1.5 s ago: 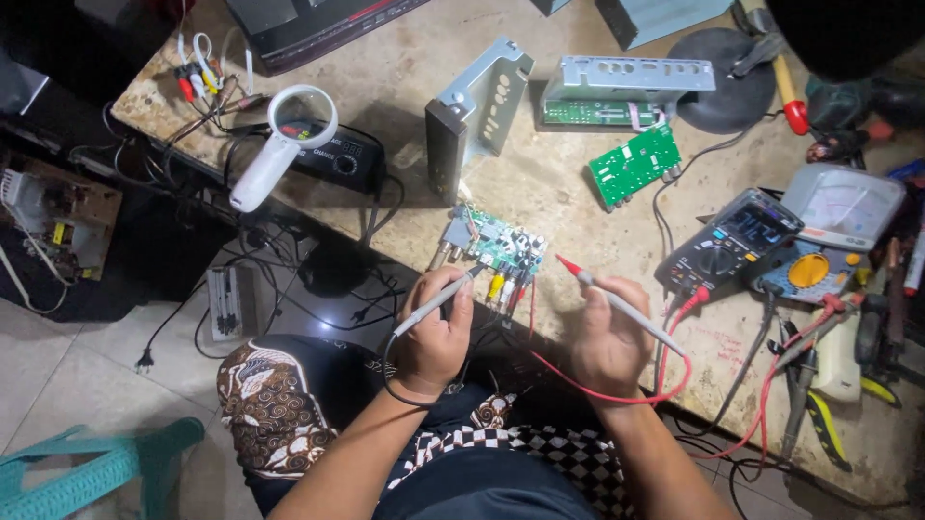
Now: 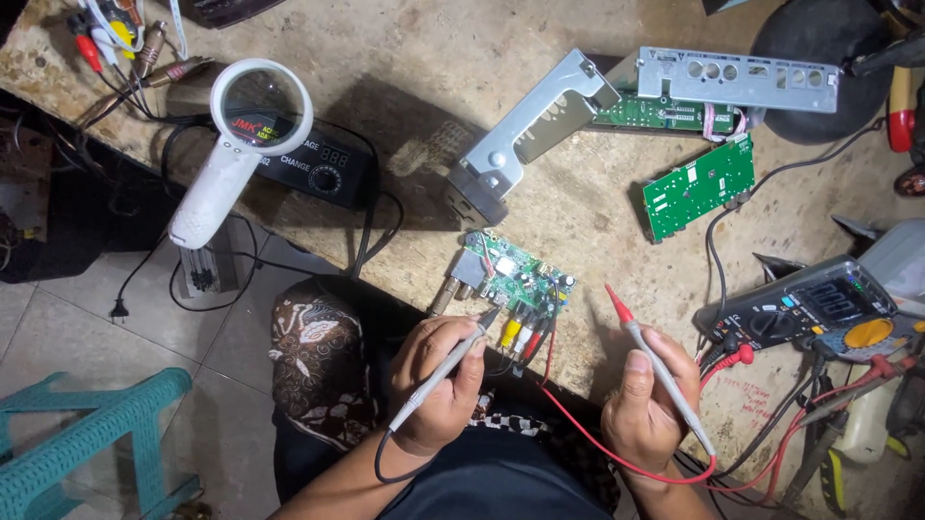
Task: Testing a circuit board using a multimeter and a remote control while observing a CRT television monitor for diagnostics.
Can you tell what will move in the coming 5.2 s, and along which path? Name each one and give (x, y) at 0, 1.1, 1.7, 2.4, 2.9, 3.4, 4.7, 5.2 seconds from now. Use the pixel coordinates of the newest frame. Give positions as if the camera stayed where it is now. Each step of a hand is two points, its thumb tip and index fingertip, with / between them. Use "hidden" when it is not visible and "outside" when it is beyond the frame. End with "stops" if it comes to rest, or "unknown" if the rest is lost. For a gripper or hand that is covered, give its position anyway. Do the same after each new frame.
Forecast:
grey multimeter probe with red tip and red lead: (661, 370) (667, 379) (656, 384) (606, 377) (618, 359) (635, 372) (601, 365) (588, 351)
right hand: (640, 359)/(656, 335) (639, 362)/(652, 338) (633, 358)/(644, 342) (564, 351)/(564, 338) (582, 337)/(583, 331) (601, 347)/(597, 338) (562, 351)/(567, 336) (554, 341)/(559, 328)

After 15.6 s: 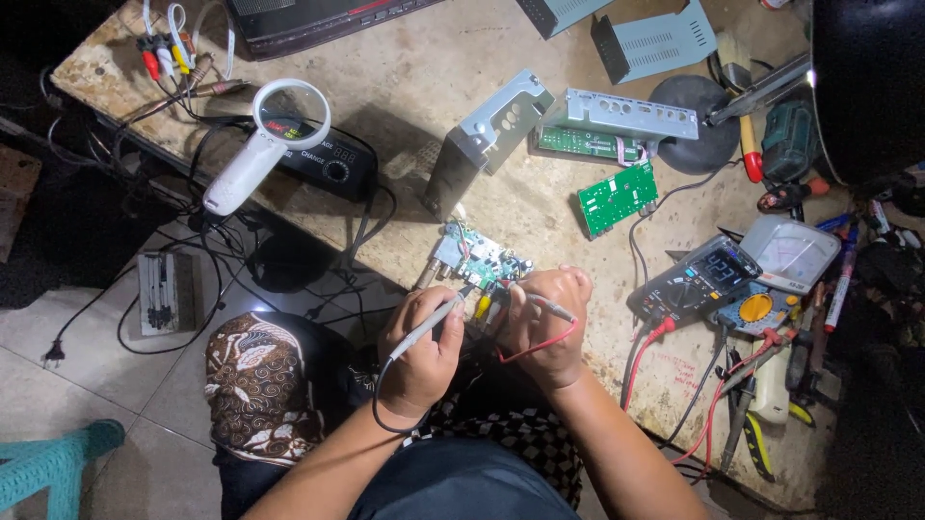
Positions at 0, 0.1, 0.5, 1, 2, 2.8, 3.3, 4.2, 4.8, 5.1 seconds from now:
grey multimeter probe with red tip and red lead: (542, 302) (542, 302) (542, 302) (548, 301) (544, 300) (541, 301) (541, 301) (620, 337) (611, 381) (565, 450)
grey multimeter probe with black lead: (428, 324) (428, 324) (428, 323) (429, 322) (428, 322) (428, 323) (429, 324) (435, 324) (469, 414) (540, 470)
left hand: (460, 306)/(456, 293) (459, 307)/(455, 292) (461, 307)/(456, 292) (459, 305)/(454, 292) (459, 305)/(454, 294) (460, 306)/(455, 295) (461, 308)/(456, 296) (464, 317)/(462, 303) (505, 389)/(494, 372) (559, 422)/(550, 416)
right hand: (511, 290)/(519, 291) (513, 290)/(519, 291) (512, 289)/(520, 290) (516, 290)/(523, 286) (513, 288)/(520, 287) (513, 288)/(520, 287) (513, 288)/(521, 288) (606, 328)/(607, 312) (594, 369)/(591, 354) (548, 472)/(556, 450)

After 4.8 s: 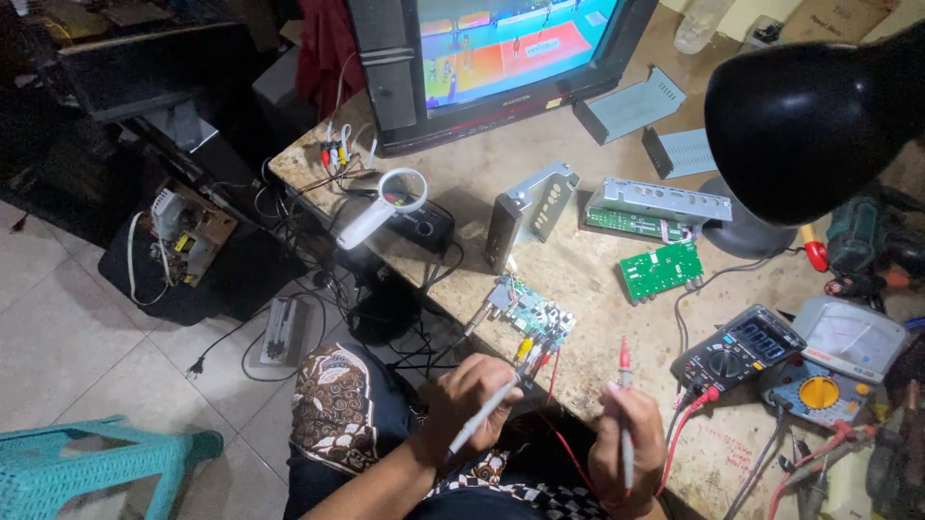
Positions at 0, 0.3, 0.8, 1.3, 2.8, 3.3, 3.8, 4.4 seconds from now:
grey multimeter probe with red tip and red lead: (626, 419) (572, 468) (629, 397) (651, 397) (632, 406) stops
grey multimeter probe with black lead: (486, 410) (547, 483) (619, 394) (645, 395) (627, 404) stops
black remote control: hidden hidden hidden hidden outside outside (450, 409) (446, 439)
left hand: (516, 391)/(510, 378) (567, 438)/(561, 437) (285, 285)/(275, 275) (289, 251)/(274, 237) unknown
right hand: (612, 407)/(608, 390) (552, 485)/(560, 461) (612, 404)/(619, 390) (658, 422)/(644, 383) outside unknown

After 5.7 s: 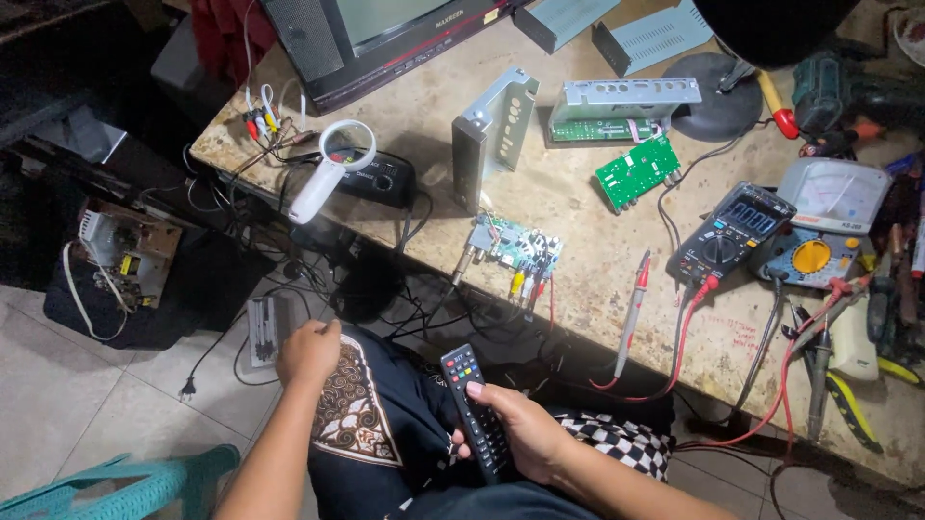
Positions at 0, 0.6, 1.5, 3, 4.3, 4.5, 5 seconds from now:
black remote control: (476, 412) (479, 412) (481, 410) (482, 410) (488, 392) stops
right hand: (469, 386)/(467, 410) (473, 386)/(469, 412) (471, 382)/(471, 402) (475, 383)/(472, 403) (482, 375)/(472, 403) stops

